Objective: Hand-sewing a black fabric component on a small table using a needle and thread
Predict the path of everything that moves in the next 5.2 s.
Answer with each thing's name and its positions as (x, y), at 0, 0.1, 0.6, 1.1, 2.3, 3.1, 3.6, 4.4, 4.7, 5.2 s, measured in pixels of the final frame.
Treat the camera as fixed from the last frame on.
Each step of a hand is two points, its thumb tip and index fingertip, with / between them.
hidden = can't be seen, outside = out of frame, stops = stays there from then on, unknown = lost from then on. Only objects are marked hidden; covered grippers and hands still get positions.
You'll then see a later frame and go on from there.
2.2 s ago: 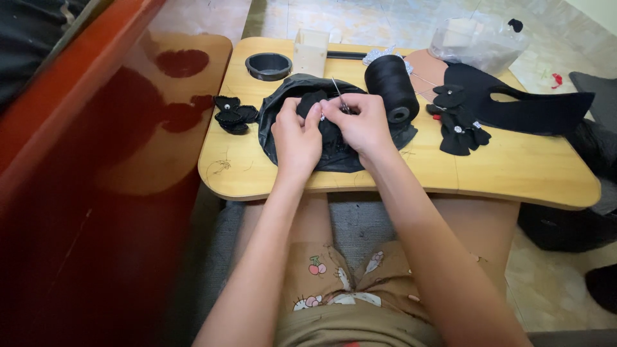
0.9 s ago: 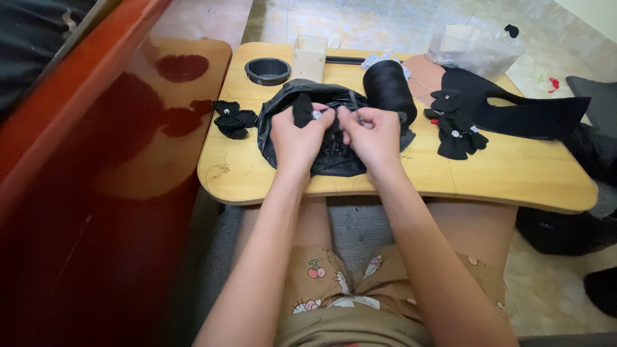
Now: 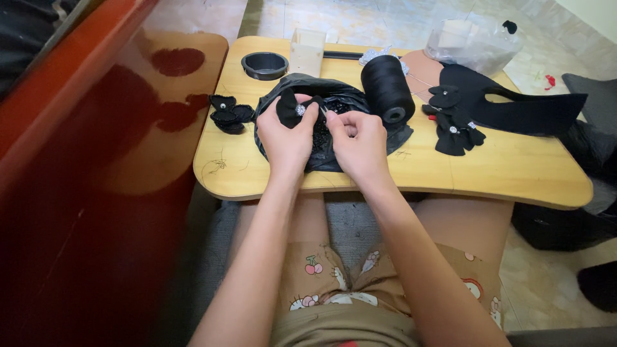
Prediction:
black fabric flower with rhinestone: (297, 110) (297, 110) (310, 118) (313, 111) (312, 99) (264, 128) (248, 130) (306, 118) (275, 127) (244, 122)
small metal thread snips: (328, 115) (328, 115) (333, 114) hidden (337, 134) hidden hidden hidden hidden (322, 126)
left hand: (313, 104)/(309, 98) (314, 104)/(309, 98) (325, 115)/(329, 105) (322, 112)/(328, 103) (332, 100)/(315, 91) (244, 98)/(254, 102) (234, 84)/(245, 98) (235, 110)/(236, 100) (276, 119)/(284, 132) (231, 109)/(235, 119)
right hand: (331, 114)/(328, 123) (331, 114)/(329, 124) (337, 118)/(329, 135) (336, 113)/(332, 131) (341, 98)/(336, 107) (275, 127)/(282, 143) (281, 121)/(284, 112) (315, 108)/(321, 111) (280, 126)/(286, 126) (262, 140)/(267, 123)

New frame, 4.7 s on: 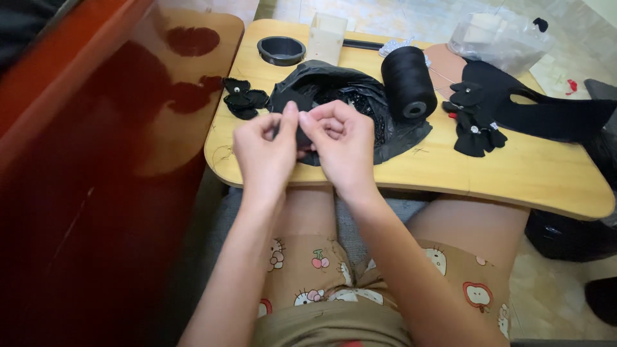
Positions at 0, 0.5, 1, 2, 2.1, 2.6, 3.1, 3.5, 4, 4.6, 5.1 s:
black fabric flower with rhinestone: (293, 116) (260, 109) (324, 118) (301, 120) (299, 121) (311, 109) (306, 113) (314, 109) (313, 111) (291, 117) (294, 131)
left hand: (295, 107)/(301, 122) (249, 94)/(252, 104) (309, 125)/(318, 125) (272, 104)/(282, 119) (253, 100)/(261, 122) (255, 88)/(276, 107) (279, 100)/(281, 118) (263, 120)/(259, 104) (251, 98)/(258, 119) (281, 108)/(293, 120) (287, 115)/(300, 133)
right hand: (298, 115)/(304, 116) (280, 128)/(286, 111) (318, 105)/(307, 123) (299, 102)/(285, 105) (302, 105)/(287, 107) (317, 90)/(300, 90) (313, 96)/(296, 95) (319, 94)/(304, 92) (318, 97)/(304, 97) (293, 114)/(307, 91) (307, 106)/(311, 104)

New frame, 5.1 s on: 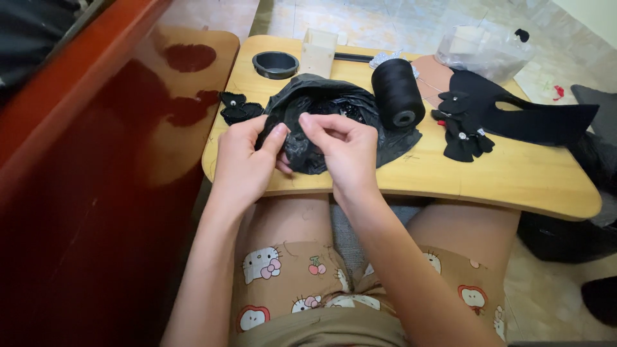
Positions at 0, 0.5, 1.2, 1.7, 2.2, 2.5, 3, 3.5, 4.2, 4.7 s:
black fabric flower with rhinestone: (287, 141) (280, 139) (276, 138) (268, 136) (278, 149) (277, 148) stops
left hand: (280, 126)/(293, 142) (270, 124)/(283, 139) (266, 123)/(276, 144) (255, 119)/(265, 123) (267, 124)/(279, 133) (265, 122)/(276, 128) (271, 123)/(279, 126) (272, 119)/(272, 123) (271, 119)/(273, 126) (269, 116)/(271, 121)
right hand: (300, 116)/(303, 114) (299, 116)/(300, 122) (305, 119)/(301, 122) (314, 119)/(306, 120) (304, 122)/(297, 121) (286, 133)/(284, 122) (299, 129)/(295, 135) (292, 134)/(289, 134) (304, 132)/(300, 133) (293, 144)/(286, 140)

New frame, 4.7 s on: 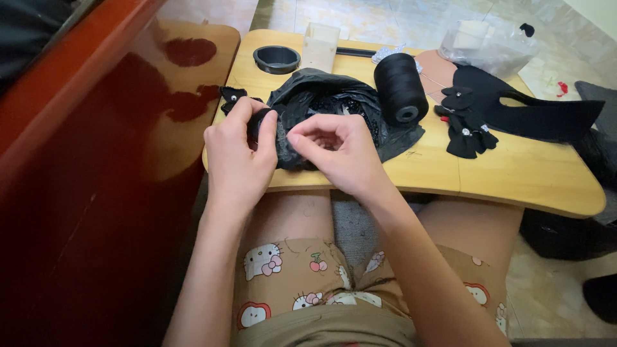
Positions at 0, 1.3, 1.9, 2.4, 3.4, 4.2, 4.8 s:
black fabric flower with rhinestone: (281, 140) (284, 141) (257, 140) (280, 143) (268, 124) stops
left hand: (270, 112)/(271, 117) (273, 116)/(278, 122) (241, 116)/(245, 120) (311, 129)/(306, 141) (290, 117)/(298, 131) (289, 121)/(296, 135) (289, 126)/(296, 141)
right hand: (295, 140)/(287, 136) (299, 130)/(295, 137) (327, 103)/(314, 134) (303, 123)/(294, 130) (298, 135)/(294, 134) (297, 136)/(295, 138) (323, 131)/(315, 132)

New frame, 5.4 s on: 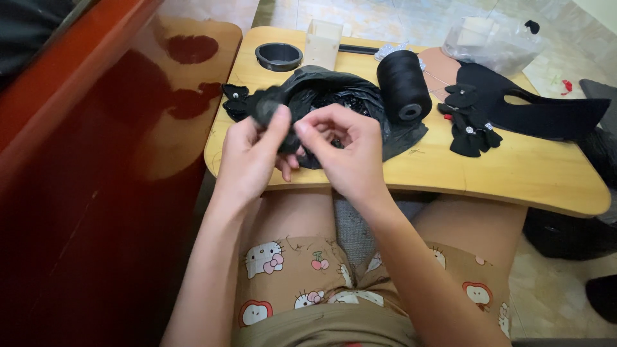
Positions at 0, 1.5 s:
black fabric flower with rhinestone: (276, 116) (309, 107)
left hand: (287, 111)/(300, 132) (285, 109)/(297, 119)
right hand: (300, 127)/(296, 122) (318, 112)/(317, 125)

